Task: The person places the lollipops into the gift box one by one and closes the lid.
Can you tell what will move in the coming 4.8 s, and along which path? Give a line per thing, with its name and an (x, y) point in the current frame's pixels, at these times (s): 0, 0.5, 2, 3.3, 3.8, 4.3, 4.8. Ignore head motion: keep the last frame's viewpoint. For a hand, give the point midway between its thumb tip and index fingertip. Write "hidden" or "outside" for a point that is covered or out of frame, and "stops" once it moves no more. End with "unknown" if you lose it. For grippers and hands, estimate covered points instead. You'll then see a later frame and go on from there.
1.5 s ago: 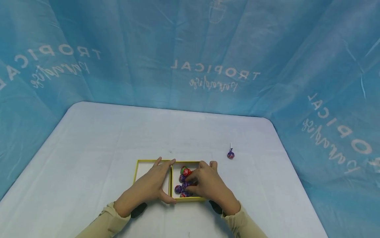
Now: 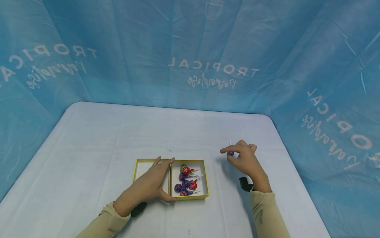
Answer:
purple lollipop: (230, 153) (230, 152) (228, 153) (214, 152) (204, 156) (191, 165) (185, 171)
right hand: (225, 154) (233, 153) (230, 154) (215, 154) (205, 157) (192, 166) (185, 173)

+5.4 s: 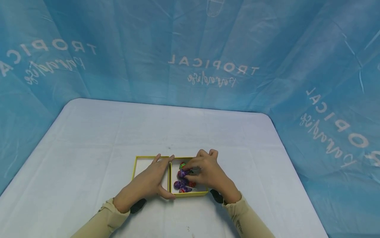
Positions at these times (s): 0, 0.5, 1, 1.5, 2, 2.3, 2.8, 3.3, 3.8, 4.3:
left hand: (175, 176) (175, 176) (175, 176) (175, 176) (175, 175) (174, 175) (147, 171) (142, 175) stops
right hand: (184, 174) (185, 178) (187, 179) (187, 179) (186, 176) (184, 170) (166, 173) (154, 173) stops

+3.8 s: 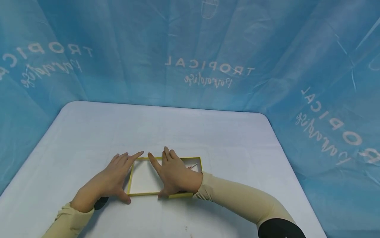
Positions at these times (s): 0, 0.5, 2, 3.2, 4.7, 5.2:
yellow gift box lid: (147, 177) (147, 176) (187, 173) stops
left hand: (138, 177) (138, 176) (165, 173) (172, 174) stops
right hand: (153, 176) (152, 175) (202, 152) (202, 174) stops

